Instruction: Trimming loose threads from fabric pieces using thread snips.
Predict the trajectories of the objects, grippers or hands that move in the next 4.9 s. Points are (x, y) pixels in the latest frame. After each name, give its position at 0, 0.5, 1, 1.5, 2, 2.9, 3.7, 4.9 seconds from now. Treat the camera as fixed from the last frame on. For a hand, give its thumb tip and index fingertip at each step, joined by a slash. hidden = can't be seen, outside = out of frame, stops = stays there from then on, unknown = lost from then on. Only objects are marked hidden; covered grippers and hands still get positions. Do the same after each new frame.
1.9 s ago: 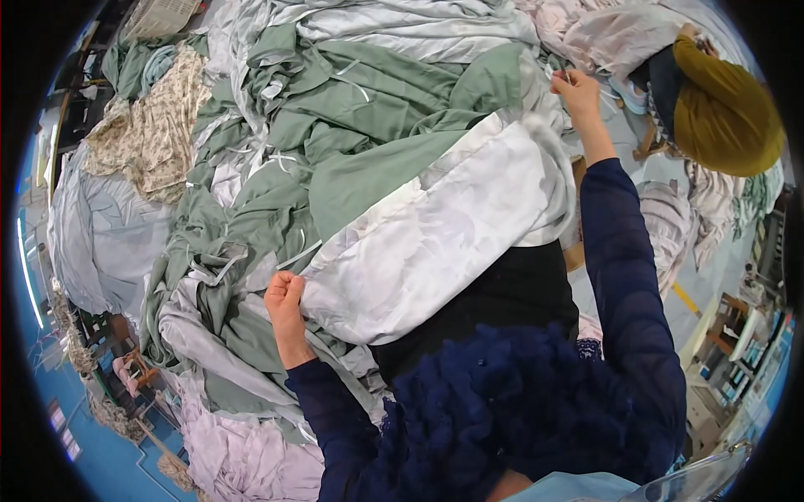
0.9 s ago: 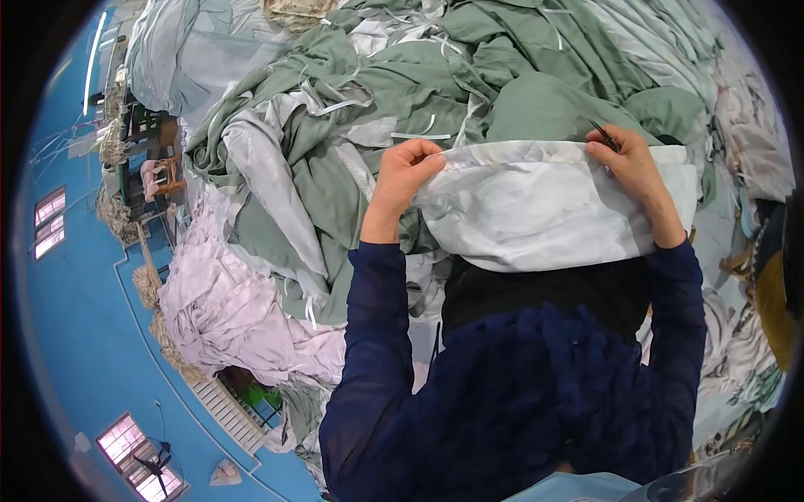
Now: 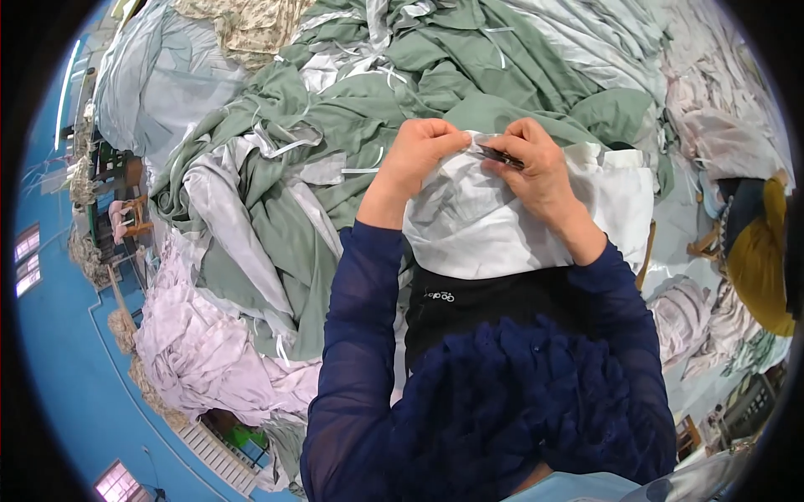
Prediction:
white and green fabric cover: (505, 201) (509, 190) (523, 196) (529, 192) stops
black thread snips: (500, 156) (547, 139) (547, 167) (557, 148) (572, 151) (567, 159) (553, 167) (557, 158)
left hand: (467, 137)/(465, 142) (480, 138)/(477, 145) stops
right hand: (493, 164)/(493, 142) (524, 144)/(526, 150) (524, 171)/(534, 166) (536, 154)/(540, 157) (549, 162)/(555, 163) (545, 166)/(551, 172) (536, 163)/(545, 164) (541, 169)/(544, 171)

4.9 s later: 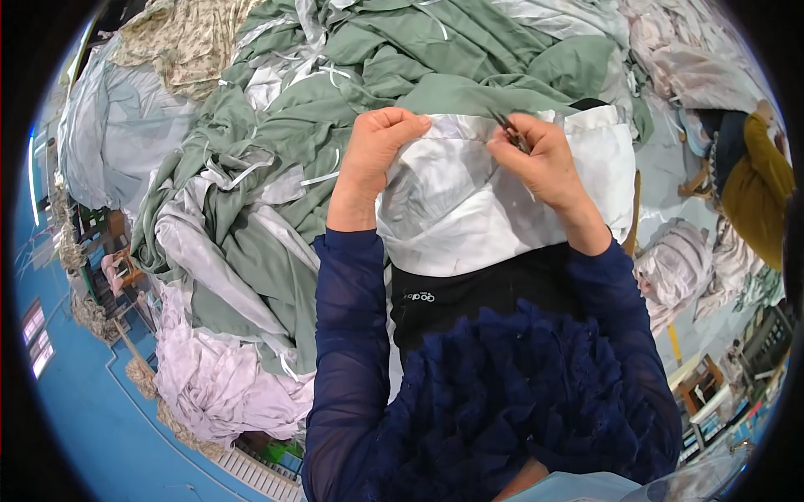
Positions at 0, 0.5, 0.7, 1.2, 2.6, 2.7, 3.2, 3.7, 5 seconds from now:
white and green fabric cover: (487, 178) (487, 181) (488, 177) (500, 167) (511, 188) (512, 188) (514, 189) (503, 176) (499, 200)
black thread snips: (510, 132) (491, 116) (521, 157) (672, 231) (522, 129) (519, 130) (503, 132) (496, 113) (496, 159)
left hand: (426, 123)/(424, 132) (426, 123)/(423, 134) (425, 123)/(422, 133) (412, 118)/(403, 115) (484, 155)/(484, 138) (481, 149)/(481, 140) (474, 141)/(474, 141) (448, 138)/(445, 138) (480, 167)/(478, 167)
right hand: (493, 148)/(497, 149) (475, 131)/(482, 139) (512, 165)/(517, 165) (669, 230)/(669, 230) (514, 138)/(509, 112) (513, 141)/(509, 115) (495, 140)/(492, 120) (484, 119)/(488, 115) (516, 172)/(512, 155)

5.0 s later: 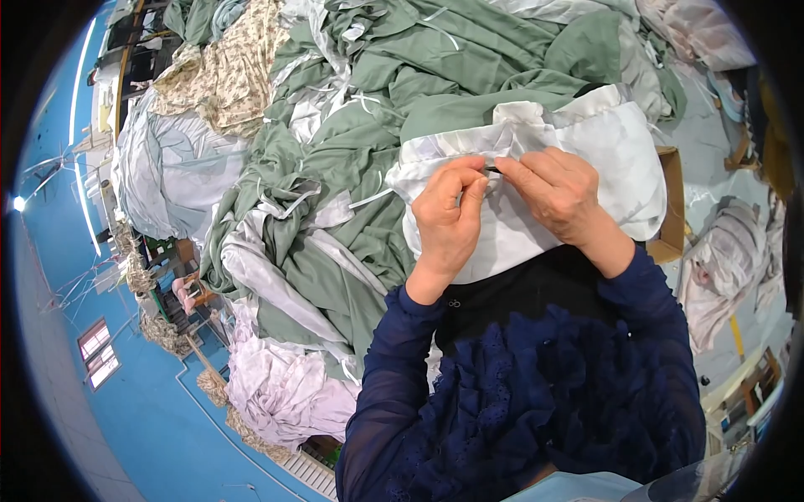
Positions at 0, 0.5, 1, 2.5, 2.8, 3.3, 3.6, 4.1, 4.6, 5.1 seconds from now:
white and green fabric cover: (505, 207) (512, 182) (523, 184) (526, 190) (528, 190) stops
black thread snips: (495, 168) (526, 141) (504, 126) (512, 114) stops
left hand: (481, 179)/(479, 179) (480, 173)/(475, 166) (482, 153)/(479, 140) (487, 146)/(488, 148) (480, 153)/(482, 151) (504, 151)/(506, 148) (481, 143)/(481, 144) (511, 159)/(496, 149) (493, 147)/(483, 152) (489, 152)/(480, 153)
right hand: (520, 177)/(507, 162) (527, 155)/(525, 130) (489, 134)/(489, 139) (500, 128)/(515, 137) (501, 126)/(511, 134) (500, 128)/(506, 137) (499, 129)/(505, 137) (501, 130)/(510, 143) stops

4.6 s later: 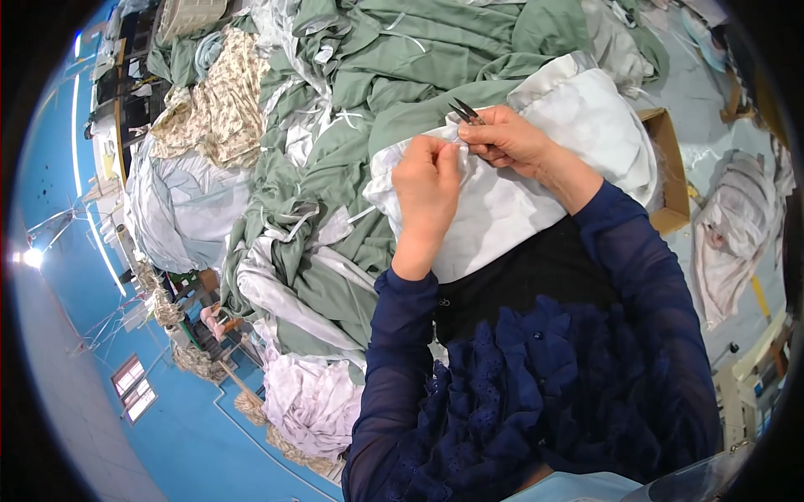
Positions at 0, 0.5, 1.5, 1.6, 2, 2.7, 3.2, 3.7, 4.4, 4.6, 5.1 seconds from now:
white and green fabric cover: (502, 183) (505, 185) (502, 187) (504, 186) (504, 188) (494, 198) (488, 199) (487, 198) (490, 181) (486, 180) (471, 184)
black thread snips: (467, 113) (469, 114) (475, 109) (475, 110) (477, 109) (474, 153) (463, 157) (466, 150) (489, 123) (486, 123) (476, 150)
left hand: (455, 148)/(445, 155) (453, 153)/(442, 157) (458, 156)/(448, 149) (457, 154)/(451, 152) (455, 156)/(451, 161) (453, 164)/(447, 169) (452, 164)/(446, 169) (442, 170)/(436, 175) (449, 166)/(440, 170) (446, 187)/(437, 192) (409, 180)/(396, 187)
right hand: (460, 131)/(473, 140) (460, 132)/(475, 141) (466, 128)/(479, 138) (466, 129)/(477, 137) (468, 127)/(480, 139) (487, 166)/(479, 141) (482, 165)/(468, 147) (478, 158)/(470, 139) (485, 131)/(484, 116) (487, 132)/(484, 119) (475, 160)/(466, 137)

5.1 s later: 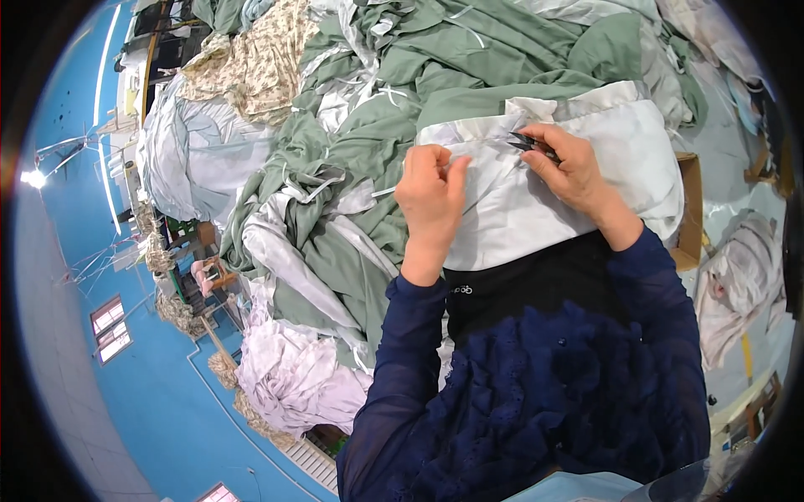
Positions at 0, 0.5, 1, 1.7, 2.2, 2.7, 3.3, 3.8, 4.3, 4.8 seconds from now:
white and green fabric cover: (521, 176) (515, 194) (513, 198) (513, 198) (510, 171) (507, 188) (507, 193) (507, 195) (515, 172) (514, 186)
black thread snips: (531, 144) (492, 145) (480, 146) (479, 145) (495, 121) (469, 143) (457, 151) (453, 151) (503, 126) (482, 143)
left hand: (461, 158)/(447, 162) (463, 155)/(455, 157) (465, 156)/(458, 161) (468, 159)/(460, 164) (436, 159)/(431, 165) (452, 155)/(446, 157) (453, 158)/(448, 163) (455, 160)/(449, 164) (457, 157)/(449, 161) (457, 151)/(451, 153)
right hand: (528, 154)/(524, 130) (500, 159)/(496, 135) (490, 159)/(486, 136) (491, 154)/(486, 136) (496, 135)/(494, 114) (480, 154)/(476, 132) (475, 158)/(462, 141) (474, 157)/(460, 142) (498, 139)/(495, 118) (490, 153)/(485, 132)

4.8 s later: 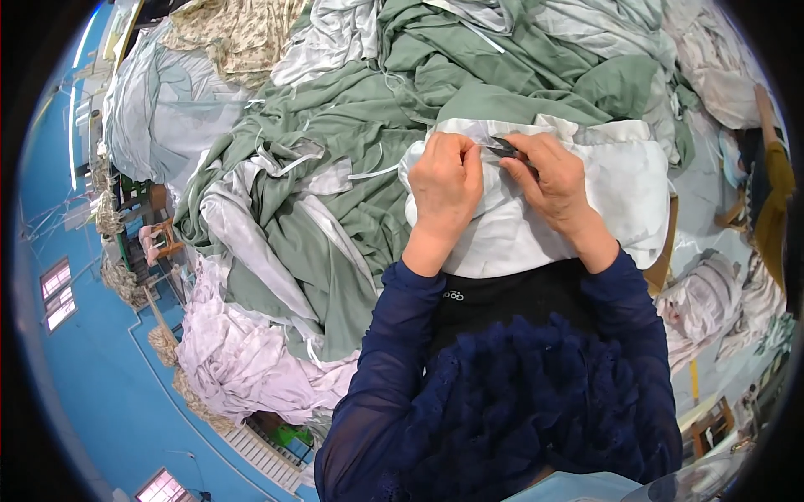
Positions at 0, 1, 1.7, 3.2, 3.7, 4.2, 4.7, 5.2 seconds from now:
white and green fabric cover: (509, 195) (503, 205) (514, 182) (531, 166) (531, 166) (523, 164) (520, 144) (550, 167)
black thread snips: (505, 148) (479, 150) (521, 130) (583, 234) (723, 273) (651, 156) (658, 147) hidden
left hand: (473, 150)/(468, 151) (466, 152)/(459, 157) (461, 153)/(456, 159) (564, 222)/(561, 221) (492, 202)/(479, 171) (445, 246)/(434, 202) (400, 207)/(400, 196) (388, 324)/(395, 323)
right hand: (509, 160)/(512, 138) (493, 162)/(491, 141) (519, 144)/(523, 122) (560, 242)/(561, 218) (709, 268)/(710, 262) (647, 158)/(652, 131) (643, 145)/(657, 145) (759, 170)/(758, 175)

